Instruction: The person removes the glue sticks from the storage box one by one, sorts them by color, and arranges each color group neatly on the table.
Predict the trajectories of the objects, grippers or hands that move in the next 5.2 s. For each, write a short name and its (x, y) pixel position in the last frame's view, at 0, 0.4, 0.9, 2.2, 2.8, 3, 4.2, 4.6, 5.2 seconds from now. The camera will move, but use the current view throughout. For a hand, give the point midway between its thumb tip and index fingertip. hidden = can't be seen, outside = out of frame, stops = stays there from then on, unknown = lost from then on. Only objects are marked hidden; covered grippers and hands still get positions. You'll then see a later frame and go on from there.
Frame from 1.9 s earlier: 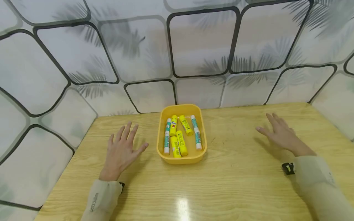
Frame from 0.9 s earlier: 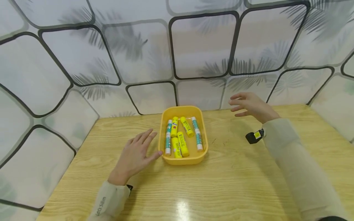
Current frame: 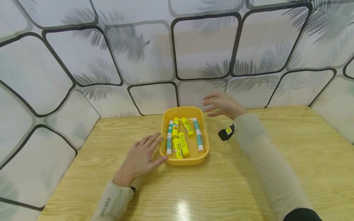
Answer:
yellow glue stick: (188, 127) (188, 127) (188, 127) (188, 127) (186, 129) (185, 129) (188, 117) (194, 115) (202, 116)
right hand: (203, 101) (194, 104) (188, 107) (183, 113) (181, 118) (181, 119) (186, 111) (192, 110) (201, 110)

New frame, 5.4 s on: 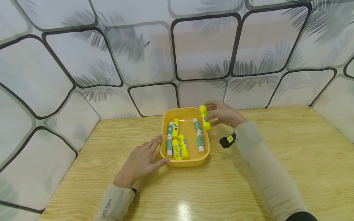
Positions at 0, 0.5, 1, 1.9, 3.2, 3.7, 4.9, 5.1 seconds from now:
yellow glue stick: (205, 117) (211, 119) (219, 121) (226, 125) (230, 130) stops
right hand: (203, 111) (210, 113) (217, 115) (225, 119) (228, 124) (227, 125) (230, 123) (232, 119)

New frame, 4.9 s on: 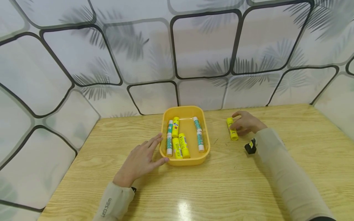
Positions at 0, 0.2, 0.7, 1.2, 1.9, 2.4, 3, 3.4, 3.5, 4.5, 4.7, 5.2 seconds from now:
yellow glue stick with colorful label: (175, 127) (175, 127) (175, 127) (175, 127) (175, 127) (175, 127) (175, 127) (175, 127) (175, 127) (174, 125) (174, 123) (179, 116)
right hand: (231, 122) (233, 117) (227, 105) (212, 101) (193, 107) (185, 111) (179, 115) (177, 118) (177, 118) (173, 120) (174, 118) (179, 111)

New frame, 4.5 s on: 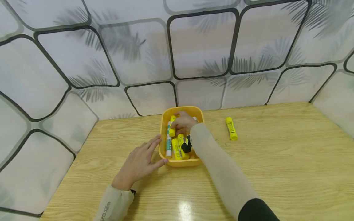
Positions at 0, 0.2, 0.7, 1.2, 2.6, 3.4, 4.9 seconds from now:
yellow glue stick with colorful label: (173, 126) (173, 123) (178, 117) (186, 114) (210, 115) (223, 115) (242, 124)
right hand: (172, 121) (173, 118) (178, 112) (185, 109) (209, 109) (221, 109) (240, 118)

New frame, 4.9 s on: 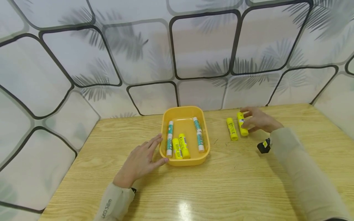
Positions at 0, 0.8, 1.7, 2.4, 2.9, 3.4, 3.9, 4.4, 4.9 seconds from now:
right hand: (241, 119) (238, 123) (238, 122) (230, 107) (215, 109) (203, 116) (193, 120) (188, 126) (184, 132)

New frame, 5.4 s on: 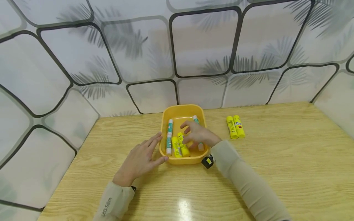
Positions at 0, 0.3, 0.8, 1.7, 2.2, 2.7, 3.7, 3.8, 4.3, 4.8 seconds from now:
yellow glue stick: (184, 144) (183, 144) (183, 144) (185, 135) (189, 132) (194, 128) (214, 123) (216, 123) (227, 122) (237, 122)
right hand: (181, 135) (180, 138) (178, 140) (182, 130) (187, 126) (192, 123) (212, 118) (215, 117) (225, 116) (236, 116)

